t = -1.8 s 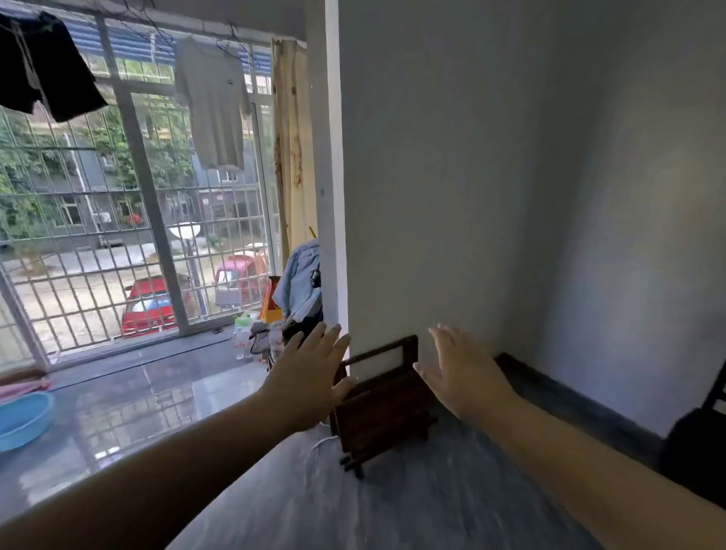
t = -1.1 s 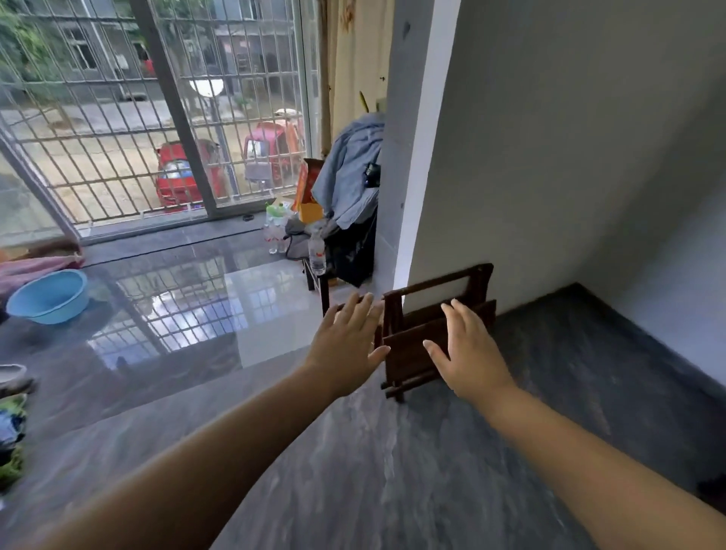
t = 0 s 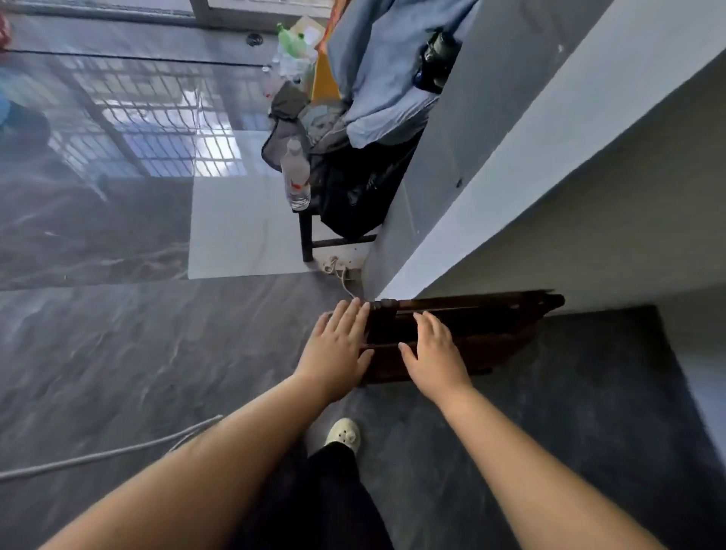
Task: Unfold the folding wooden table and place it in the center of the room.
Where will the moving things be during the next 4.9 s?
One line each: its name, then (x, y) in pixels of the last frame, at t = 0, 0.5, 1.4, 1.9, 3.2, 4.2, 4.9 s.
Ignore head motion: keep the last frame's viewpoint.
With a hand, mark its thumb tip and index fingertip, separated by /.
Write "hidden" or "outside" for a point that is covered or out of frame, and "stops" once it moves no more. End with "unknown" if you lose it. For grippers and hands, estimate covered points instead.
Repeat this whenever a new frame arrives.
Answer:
folding wooden table: (463, 331) (463, 331) (469, 334) (476, 347) (363, 438) outside outside
left hand: (373, 341)/(364, 295) (372, 315)/(370, 284) (374, 325)/(376, 311) (378, 344)/(379, 330) outside outside outside
right hand: (400, 340)/(417, 309) (382, 318)/(390, 293) (409, 311)/(429, 309) (422, 329)/(454, 338) outside outside outside

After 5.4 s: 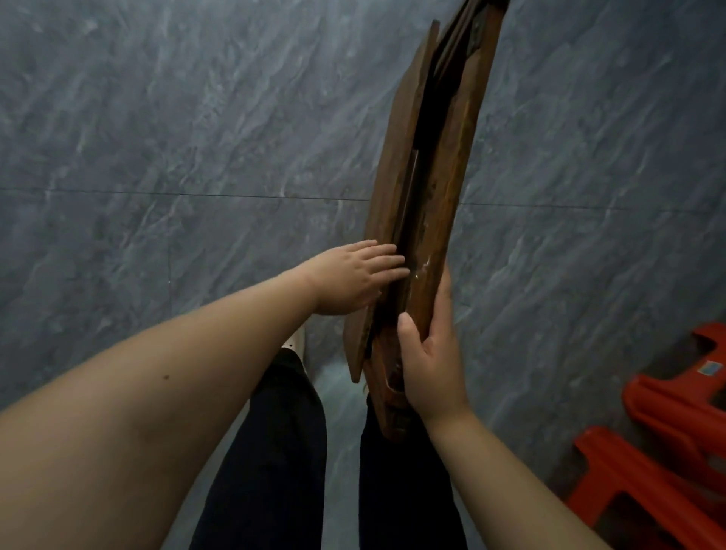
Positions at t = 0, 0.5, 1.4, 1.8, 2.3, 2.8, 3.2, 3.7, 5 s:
folding wooden table: (420, 198) (402, 202) (130, 153) outside (22, 130) (109, 145) (110, 140) (125, 127) (346, 199)
left hand: (380, 290)/(407, 265) (362, 281)/(384, 273) (169, 256)/(192, 248) (135, 253)/(83, 238) (169, 246)/(99, 235) (193, 245)/(134, 235) (195, 242)/(132, 237) (192, 234)/(123, 229) (347, 296)/(290, 293)
right hand: (402, 313)/(436, 261) (381, 309)/(418, 250) (269, 287)/(304, 226) (249, 282)/(278, 224) (333, 283)/(328, 256) (381, 308)/(356, 277) (391, 304)/(369, 287) (430, 320)/(422, 288) (440, 316)/(495, 320)

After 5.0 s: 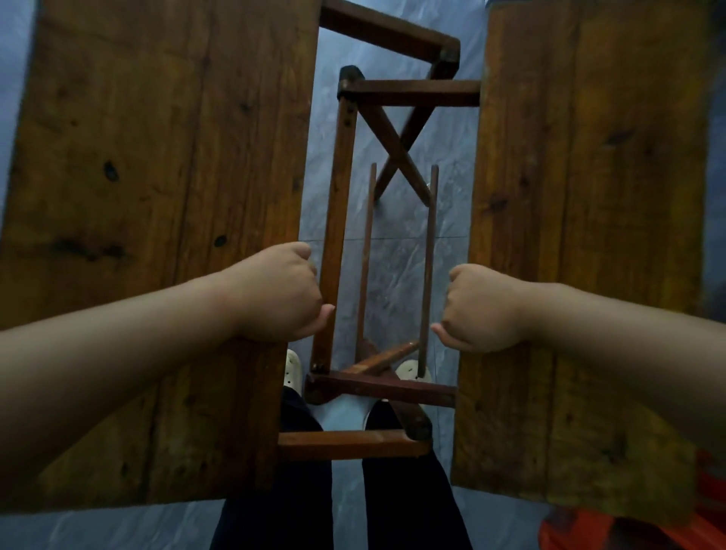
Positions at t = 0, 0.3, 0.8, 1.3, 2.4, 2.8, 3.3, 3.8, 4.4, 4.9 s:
folding wooden table: (340, 238) (349, 231) (384, 230) (430, 242) (325, 222) (324, 232) (344, 226) (353, 235) stops
left hand: (346, 316)/(297, 317) (367, 309)/(320, 314) (418, 305)/(373, 308) (454, 313)/(412, 314) (372, 285)/(339, 297) (370, 293)/(338, 304) (383, 299)/(355, 307) (364, 296)/(343, 236) (304, 299)/(230, 267) (299, 296)/(209, 271)
right hand: (424, 328)/(470, 329) (425, 325)/(467, 324) (456, 321)/(500, 322) (470, 328)/(507, 334) (387, 292)/(423, 287) (374, 302)/(410, 296) (373, 306)/(404, 302) (402, 283)/(395, 232) (420, 272)/(455, 222) (423, 267)/(489, 228)

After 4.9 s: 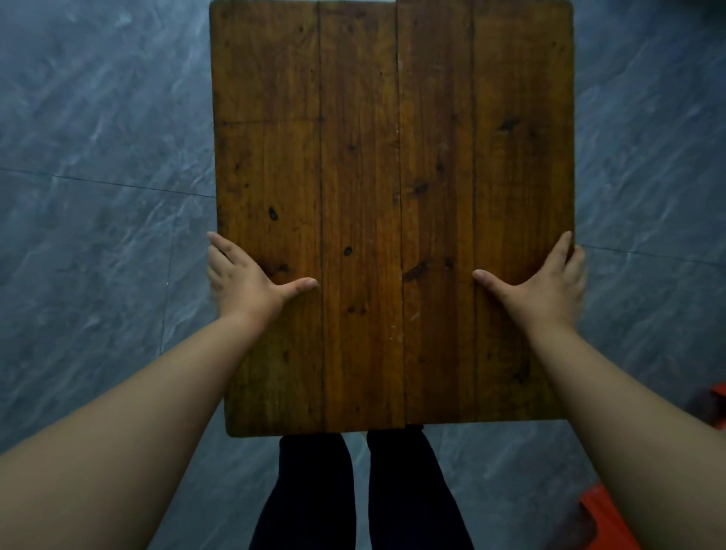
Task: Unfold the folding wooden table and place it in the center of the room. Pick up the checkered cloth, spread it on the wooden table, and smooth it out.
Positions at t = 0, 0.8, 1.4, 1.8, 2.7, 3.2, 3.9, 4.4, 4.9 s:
folding wooden table: (397, 210) (393, 207) (380, 218) stops
left hand: (316, 278)/(211, 230) (303, 272)/(204, 216) (304, 280)/(244, 202) (344, 306)/(326, 227) unknown
right hand: (476, 268)/(571, 232) (467, 272)/(560, 242) (438, 286)/(519, 246) (367, 292)/(413, 228) unknown

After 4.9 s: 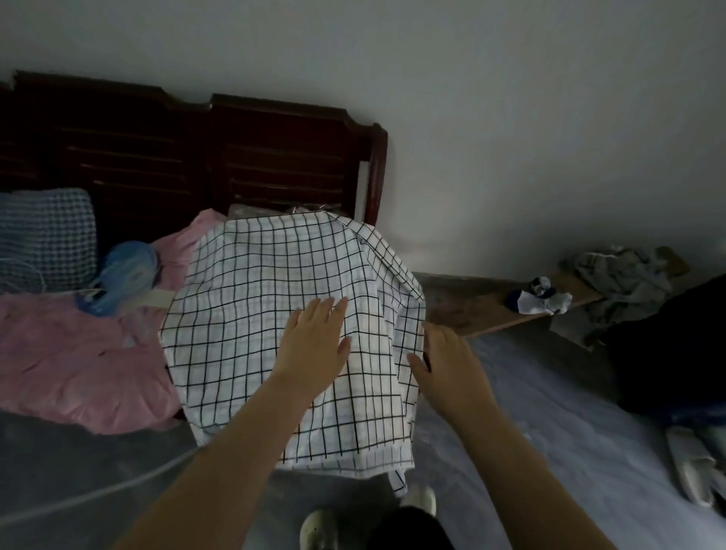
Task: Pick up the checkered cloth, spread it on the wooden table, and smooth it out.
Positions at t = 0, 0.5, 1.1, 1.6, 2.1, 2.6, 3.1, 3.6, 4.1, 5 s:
white checkered cloth: (295, 340) (295, 340) (295, 340) (312, 315) (333, 290) (352, 347) outside hidden hidden hidden
left hand: (350, 330)/(342, 288) (369, 234)/(361, 209) (348, 235)/(347, 209) (337, 222)/(342, 216) (337, 205)/(346, 192) (354, 232)/(373, 213) outside unknown
right hand: (408, 351)/(420, 325) (406, 253)/(415, 235) (384, 267)/(395, 241) (400, 253)/(400, 250) (437, 217)/(433, 211) (559, 262)/(553, 252) outside unknown

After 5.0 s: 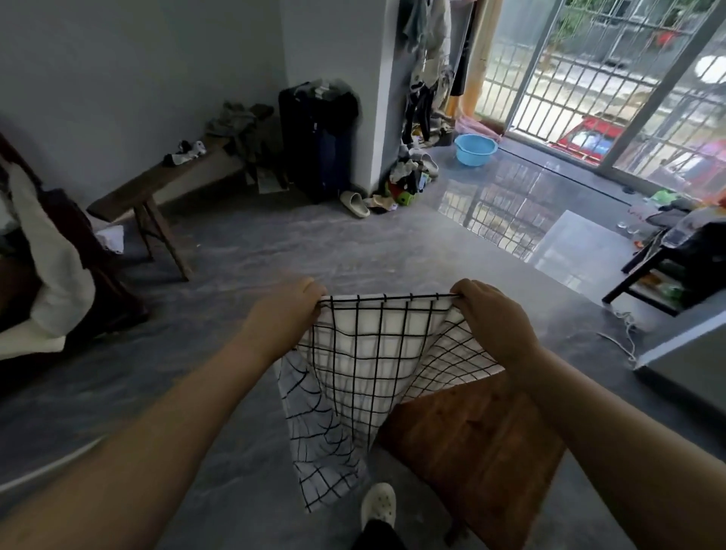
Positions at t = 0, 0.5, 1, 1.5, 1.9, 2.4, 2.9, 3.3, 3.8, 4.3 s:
white checkered cloth: (363, 369) (386, 283) (379, 265) (457, 285) (503, 347) (499, 385) (503, 386) (507, 394) (506, 400) (497, 405)
left hand: (315, 307)/(316, 302) (351, 240)/(350, 236) (330, 238)/(325, 233) (443, 337)/(442, 318) (513, 397)/(506, 396) (533, 481)/(526, 455) (560, 490)/(550, 469) (584, 490)/(574, 473) (566, 454)/(553, 443) (503, 450)/(498, 437)
right hand: (454, 296)/(454, 295) (457, 242)/(457, 237) (432, 206)/(432, 207) (504, 236)/(500, 238) (569, 330)/(561, 326) (594, 386)/(574, 382) (609, 405)/(590, 403) (625, 414)/(608, 411) (582, 425)/(561, 411) (550, 427)/(530, 401)

